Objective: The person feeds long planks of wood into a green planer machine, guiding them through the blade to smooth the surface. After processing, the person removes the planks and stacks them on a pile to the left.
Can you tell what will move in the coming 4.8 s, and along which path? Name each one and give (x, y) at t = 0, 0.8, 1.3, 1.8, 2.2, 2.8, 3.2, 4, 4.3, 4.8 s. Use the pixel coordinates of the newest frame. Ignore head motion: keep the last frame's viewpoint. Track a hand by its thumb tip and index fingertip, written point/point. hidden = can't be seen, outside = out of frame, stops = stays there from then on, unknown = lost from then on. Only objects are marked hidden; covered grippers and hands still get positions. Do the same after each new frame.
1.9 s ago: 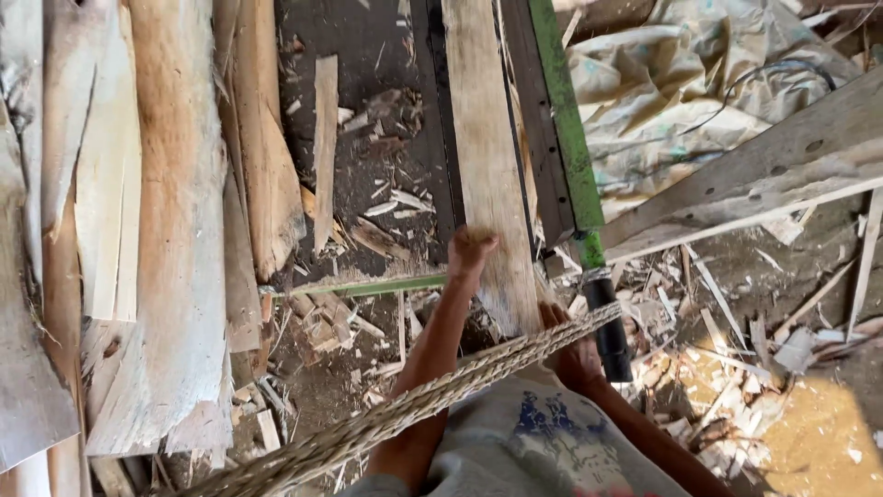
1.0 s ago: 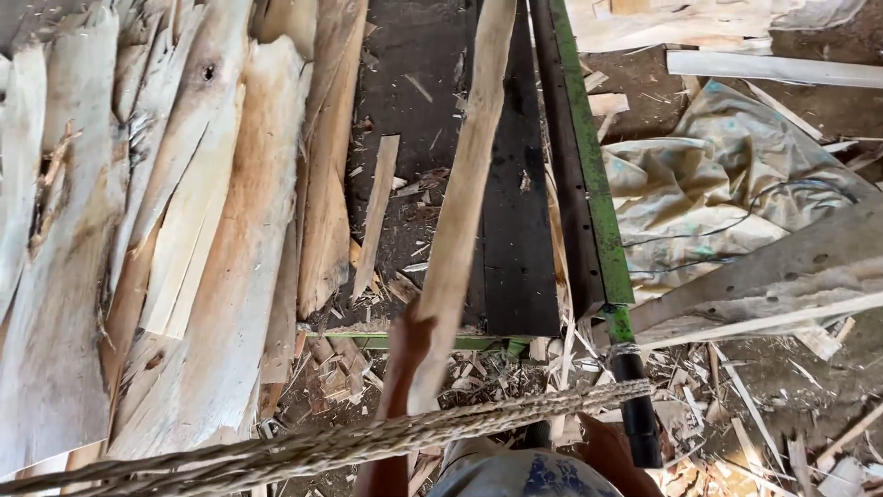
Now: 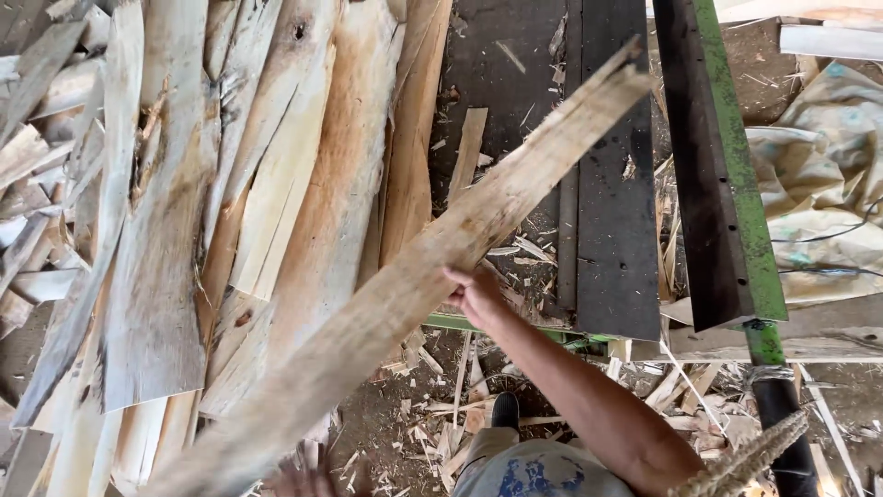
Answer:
green cutter blade lever with black handle: (731, 179) (735, 176) (753, 181) (691, 187) (723, 172) (727, 170) (724, 176) (735, 173) stops
long pale veneer strip: (414, 283) (388, 273) (403, 242) (391, 246) (427, 229) (431, 242) (428, 165) (477, 149) (599, 148) outside
left hand: (350, 489)/(338, 469) (352, 288)/(350, 284) (353, 243)/(338, 245) (351, 254)/(343, 249) (422, 254)/(437, 255) (392, 330)/(361, 293) (362, 288)/(366, 290) (475, 207)/(481, 208) (556, 280)/(558, 257) (544, 252)/(528, 224)
right hand: (444, 265)/(442, 267) (775, 395)/(720, 375) (758, 417)/(773, 370) (699, 418)/(713, 378) (736, 423)/(751, 388) (768, 399)/(747, 374) (776, 416)/(757, 391) (562, 359)/(573, 326) (586, 331)/(593, 318) (616, 303)/(620, 282)

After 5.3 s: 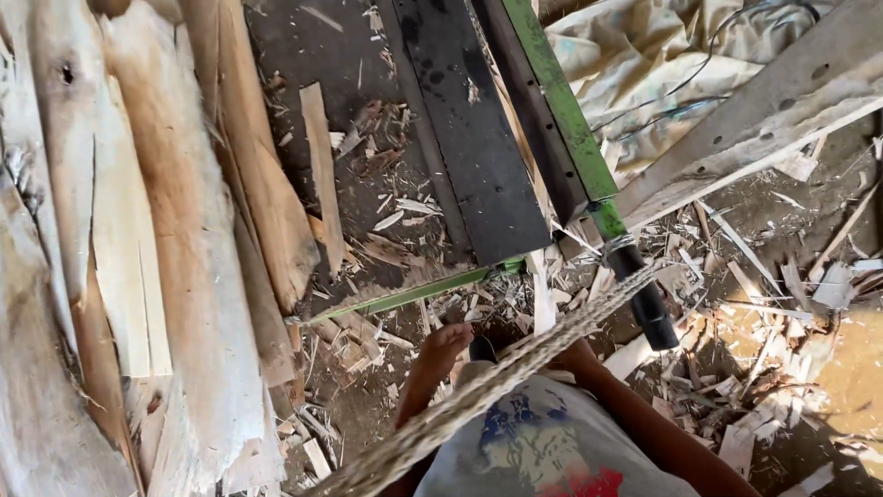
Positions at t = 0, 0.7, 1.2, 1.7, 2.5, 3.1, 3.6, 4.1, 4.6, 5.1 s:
green cutter blade lever with black handle: (559, 97) (559, 97) (559, 97) (559, 97) (559, 97) (559, 97) (559, 97) (542, 86) (551, 93) (550, 96)
short jagged veneer piece: hidden (643, 180) (643, 180) (643, 180) (563, 34) (329, 4) (187, 244) (265, 226) (381, 203) (423, 202)
left hand: (469, 334)/(471, 328) (504, 381)/(505, 383) (527, 351)/(524, 353) (588, 344)/(593, 341) (525, 199)/(521, 184) (413, 66)/(404, 51) (256, 183)/(257, 170) (362, 192)/(370, 181) (393, 216)/(400, 219) (451, 209)/(451, 207)
right hand: (540, 350)/(544, 337) (529, 293)/(539, 275) (545, 271)/(536, 270) (539, 260)/(534, 262) (613, 145)/(609, 132) (516, 198)/(526, 121) (687, 253)/(682, 234) (637, 328)/(646, 266) stops

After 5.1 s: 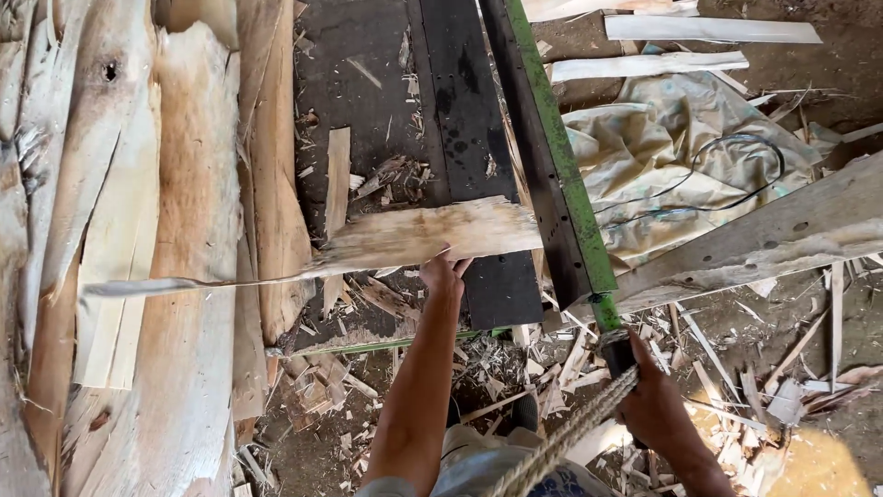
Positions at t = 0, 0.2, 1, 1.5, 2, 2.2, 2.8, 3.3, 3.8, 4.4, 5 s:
green cutter blade lever with black handle: (559, 159) (543, 167) (546, 161) (559, 143) (549, 146) (540, 157) (532, 165) (544, 157) (544, 154) (555, 160) (557, 163)
short jagged veneer piece: (421, 235) (425, 232) (430, 229) (481, 206) (487, 192) (491, 191) (491, 187) (430, 228) (447, 247) (451, 220) (436, 222)
left hand: (447, 246)/(446, 243) (455, 243)/(451, 244) (454, 241)/(451, 240) (481, 241)/(459, 222) (480, 236)/(456, 207) (484, 226)/(465, 199) (486, 231)/(465, 208) (400, 266)/(393, 234) (381, 243)/(401, 227) (394, 208)/(413, 203) (409, 246)/(410, 239)
right hand: (613, 389)/(626, 329) (591, 381)/(603, 334) (586, 374)/(595, 342) (602, 378)/(616, 332) (604, 373)/(614, 322) (600, 378)/(601, 330) (569, 369)/(583, 343) (591, 370)/(607, 344) (591, 369)/(609, 338) (595, 365)/(607, 327) (602, 370)/(620, 348)

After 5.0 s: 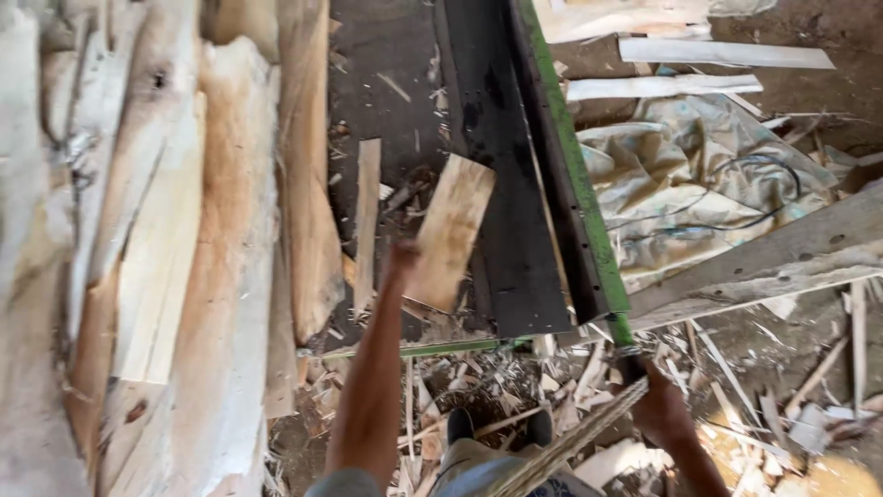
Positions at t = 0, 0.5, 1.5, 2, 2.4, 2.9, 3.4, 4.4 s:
green cutter blade lever with black handle: (573, 179) (602, 184) hidden hidden hidden hidden hidden hidden
short jagged veneer piece: (450, 232) (447, 261) (134, 379) outside stops
long veneer strip with dark end: hidden outside outside outside outside outside outside (52, 280)
wide stained veneer sheet: (30, 290) (30, 290) (30, 290) (30, 290) (89, 276) (91, 261) (144, 257) (249, 252)
left hand: (421, 254)/(422, 248) (432, 333)/(431, 315) outside/(39, 496) (27, 489)/outside outside (67, 487)/(79, 473) (135, 454)/(144, 435) (62, 421)/(72, 421)
right hand: (611, 385)/(629, 364) (659, 350)/(667, 348) (147, 442)/(154, 428) (75, 480)/(79, 446) (166, 413)/(187, 384) (160, 385)/(188, 350) (234, 385)/(254, 342) (354, 368)/(388, 337)

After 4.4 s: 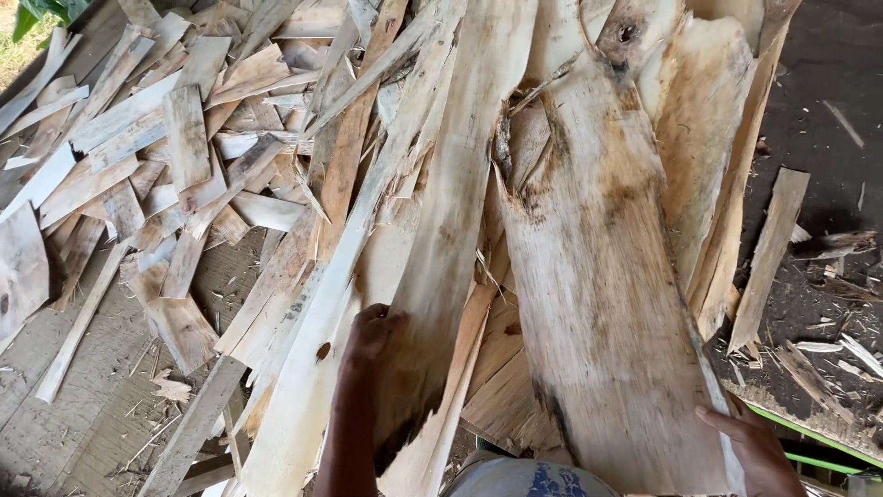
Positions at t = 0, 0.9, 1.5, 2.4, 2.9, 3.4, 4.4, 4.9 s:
long veneer strip with dark end: (453, 193) (350, 212) (640, 237) outside outside outside outside outside
wide stained veneer sheet: (593, 235) (591, 206) (555, 194) stops
left hand: (403, 316)/(402, 319) (319, 379)/(322, 373) (579, 359)/(578, 352) outside outside outside outside/(882, 461) outside
right hand: (701, 407)/(722, 387) (679, 378)/(691, 359) (676, 449)/(695, 399) outside outside outside outside outside

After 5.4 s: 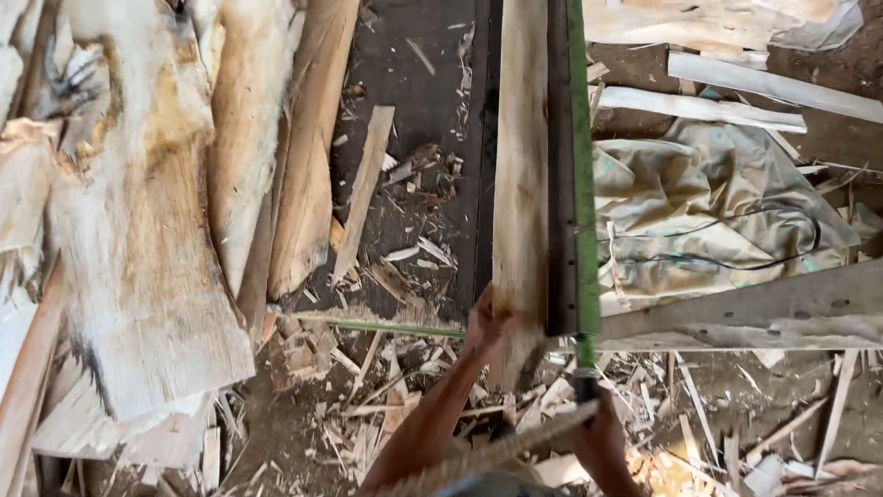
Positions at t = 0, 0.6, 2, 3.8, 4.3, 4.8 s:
green cutter blade lever with black handle: (579, 186) (606, 195) (597, 218) stops
long veneer strip with dark end: (521, 173) (509, 171) (424, 198) (360, 295) (299, 265) (298, 190)
left hand: (513, 298)/(502, 276) (490, 292)/(485, 265) (431, 229)/(431, 222) outside (357, 263)/(363, 269) (315, 202)/(296, 202)
right hand: (577, 408)/(594, 383) (576, 422)/(596, 390) (517, 405)/(522, 386) (407, 284)/(400, 301) (390, 284)/(376, 293) (677, 399)/(618, 361)

